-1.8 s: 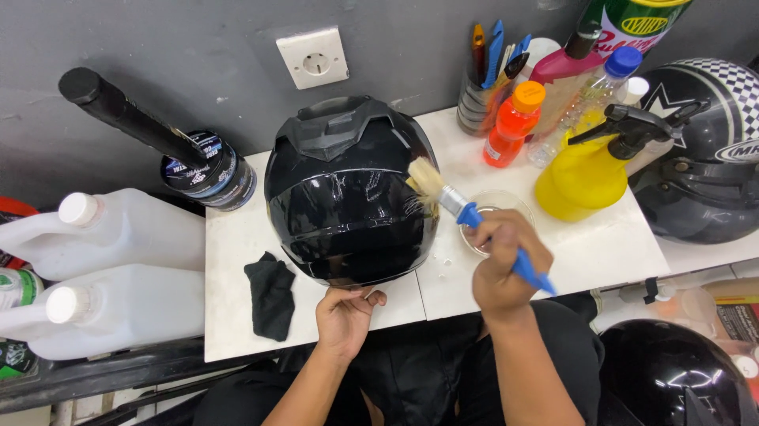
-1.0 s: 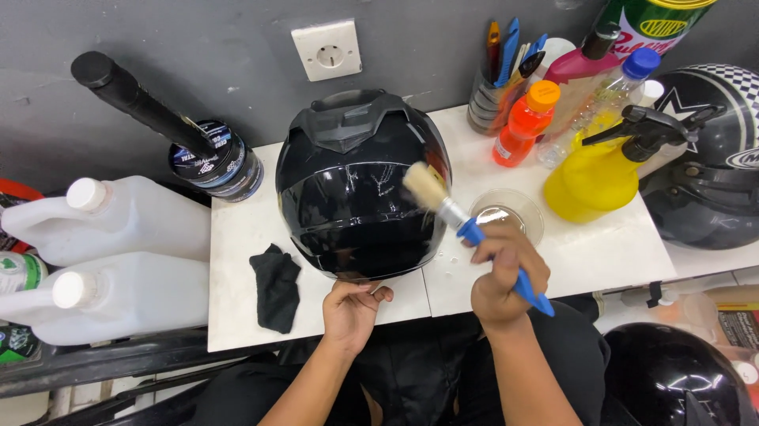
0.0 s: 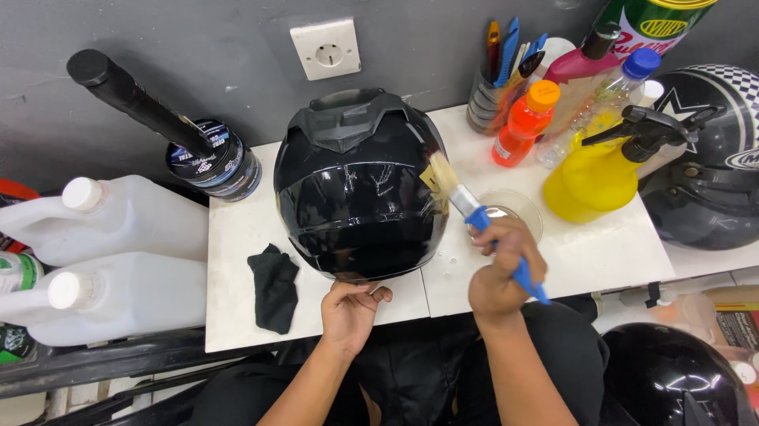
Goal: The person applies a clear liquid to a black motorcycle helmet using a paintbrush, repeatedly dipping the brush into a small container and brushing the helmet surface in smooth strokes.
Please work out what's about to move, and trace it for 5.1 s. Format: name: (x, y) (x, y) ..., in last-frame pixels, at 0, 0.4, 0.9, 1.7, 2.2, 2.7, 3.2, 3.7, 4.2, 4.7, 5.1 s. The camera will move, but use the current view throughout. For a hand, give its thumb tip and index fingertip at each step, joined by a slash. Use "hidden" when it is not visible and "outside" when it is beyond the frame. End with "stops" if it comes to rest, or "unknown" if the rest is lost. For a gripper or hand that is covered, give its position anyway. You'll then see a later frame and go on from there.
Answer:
blue-handled paintbrush: (482, 221) (485, 222) (491, 229) (481, 238) (486, 240) (487, 233) (484, 225) (480, 217) (476, 226) (476, 234) (475, 222)
right hand: (516, 234)/(477, 240) (522, 231)/(487, 249) (528, 241)/(492, 256) (522, 247)/(485, 264) (528, 250)/(490, 264) (527, 241)/(491, 254) (522, 232)/(485, 247) (510, 227)/(475, 237) (506, 239)/(472, 249) (510, 247)/(473, 258) (498, 230)/(473, 241)

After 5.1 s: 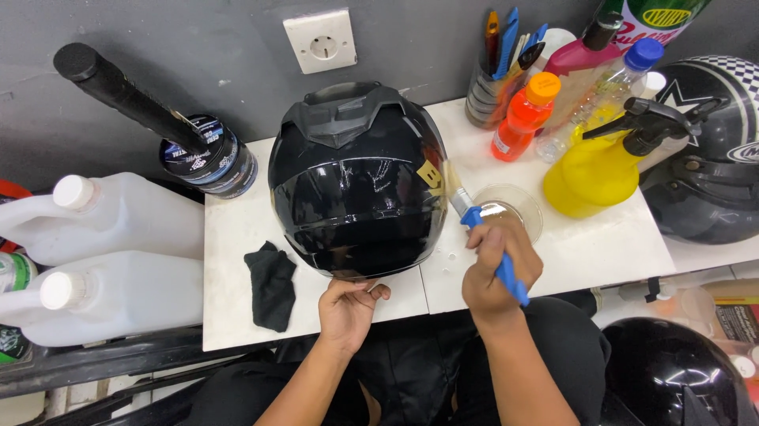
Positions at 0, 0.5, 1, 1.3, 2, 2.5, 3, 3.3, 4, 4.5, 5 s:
blue-handled paintbrush: (474, 221) (469, 225) (462, 236) (471, 225) (463, 237) (465, 225) (466, 231) (451, 260) (442, 249) (438, 262) (445, 252)
glossy black helmet with gold lettering: (358, 182) (360, 182) (361, 181) (363, 180) (364, 181) (364, 182) (357, 181) (347, 177) (347, 172) stops
left hand: (368, 286)/(345, 300) (369, 285)/(353, 292) (364, 287)/(366, 273) (363, 289)/(366, 272) (366, 287)/(367, 275) (367, 287)/(369, 273) (365, 278)/(367, 246) (324, 267)/(348, 249) (307, 262)/(335, 253) (310, 261)/(336, 254) (320, 260)/(341, 259)
right hand: (498, 229)/(473, 240) (488, 238)/(463, 246) (478, 249)/(453, 269) (496, 220)/(469, 255) (488, 246)/(460, 271) (483, 224)/(462, 260) (487, 233)/(465, 268) (469, 280)/(454, 297) (452, 254)/(441, 285) (454, 270)/(441, 301) (461, 255)/(444, 285)

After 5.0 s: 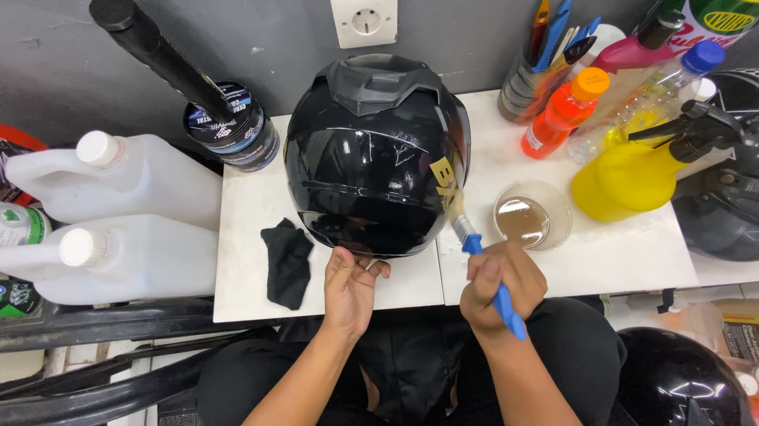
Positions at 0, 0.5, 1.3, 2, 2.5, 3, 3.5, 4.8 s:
blue-handled paintbrush: (476, 248) (478, 232) (454, 250) (476, 228) (467, 223) (479, 237) (474, 255) (475, 249)
glossy black helmet with gold lettering: (377, 157) (378, 154) (377, 147) (378, 148) (378, 148) (378, 149) (376, 161) (416, 166)
left hand: (338, 246)/(359, 247) (337, 242)/(359, 242) (333, 232)/(358, 229) (335, 236)/(359, 232) (336, 237)/(359, 232) (338, 240)/(363, 237) (360, 261)/(377, 254) (420, 260)/(430, 241)
right hand: (496, 254)/(470, 282) (496, 231)/(473, 267) (472, 233)/(458, 274) (496, 217)/(477, 254) (478, 210)/(463, 248) (499, 239)/(477, 273) (497, 278)/(467, 287) (512, 278)/(468, 281)

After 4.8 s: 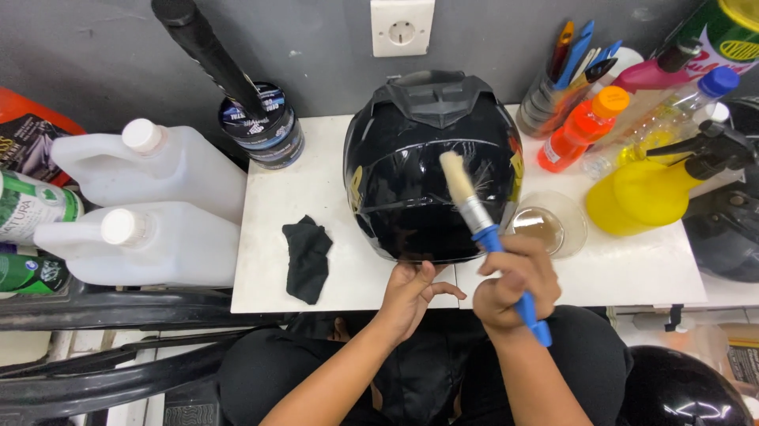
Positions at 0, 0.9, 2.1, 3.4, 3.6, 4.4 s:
blue-handled paintbrush: (491, 243) (515, 206) (478, 228) (440, 228) (423, 222) (409, 228)
glossy black helmet with gold lettering: (433, 168) (437, 183) (444, 183) (445, 176) stops
left hand: (433, 258)/(442, 241) (436, 285)/(429, 279) (439, 284)/(421, 293) (438, 279)/(435, 273) stops
right hand: (527, 268)/(482, 274) (582, 196)/(537, 230) (518, 211)/(483, 252) (473, 221)/(451, 253) (434, 231)/(421, 245) (422, 232)/(414, 251)

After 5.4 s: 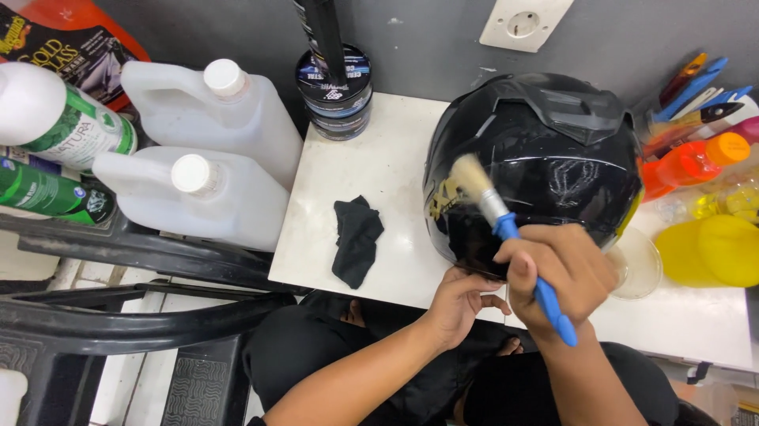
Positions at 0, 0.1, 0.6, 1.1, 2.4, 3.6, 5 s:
blue-handled paintbrush: (510, 234) (516, 224) (502, 229) (497, 234) (473, 241) (441, 248) (469, 243)
left hand: (498, 284)/(507, 259) (503, 282)/(502, 286) (507, 284)/(505, 296) (494, 286)/(502, 277) (489, 260)/(494, 272) (462, 252)/(502, 253) (485, 259)/(500, 275)
right hand: (519, 254)/(501, 262) (526, 243)/(507, 244) (524, 228)/(502, 254) (503, 236)/(502, 259) (472, 253)/(478, 265) (438, 255)/(446, 270) (468, 253)/(476, 269)

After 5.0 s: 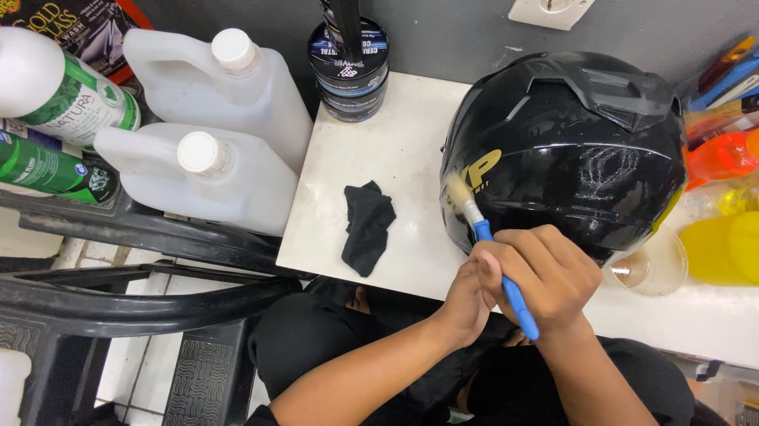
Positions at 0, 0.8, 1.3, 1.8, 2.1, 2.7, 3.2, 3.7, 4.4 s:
blue-handled paintbrush: (485, 237) (477, 243) (477, 236) (461, 250) (464, 245) (467, 256) (468, 241) (488, 244) (504, 251)
glossy black helmet with gold lettering: (562, 162) (561, 163) (558, 161) (560, 162) (557, 163) (565, 154) (573, 146) (561, 144) (563, 146)
left hand: (496, 251)/(510, 268) (479, 239)/(506, 259) (481, 250)/(512, 266) (469, 248)/(509, 255) (491, 250)/(515, 259) (476, 245)/(493, 243) (479, 249)/(495, 238) (505, 269)/(501, 242) (507, 272)/(496, 244)
right hand: (485, 247)/(490, 264) (481, 252)/(483, 269) (475, 245)/(479, 258) (448, 263)/(468, 269) (452, 265)/(471, 266) (458, 264)/(475, 275) (463, 255)/(467, 261) (485, 262)/(493, 269) (512, 261)/(505, 277)

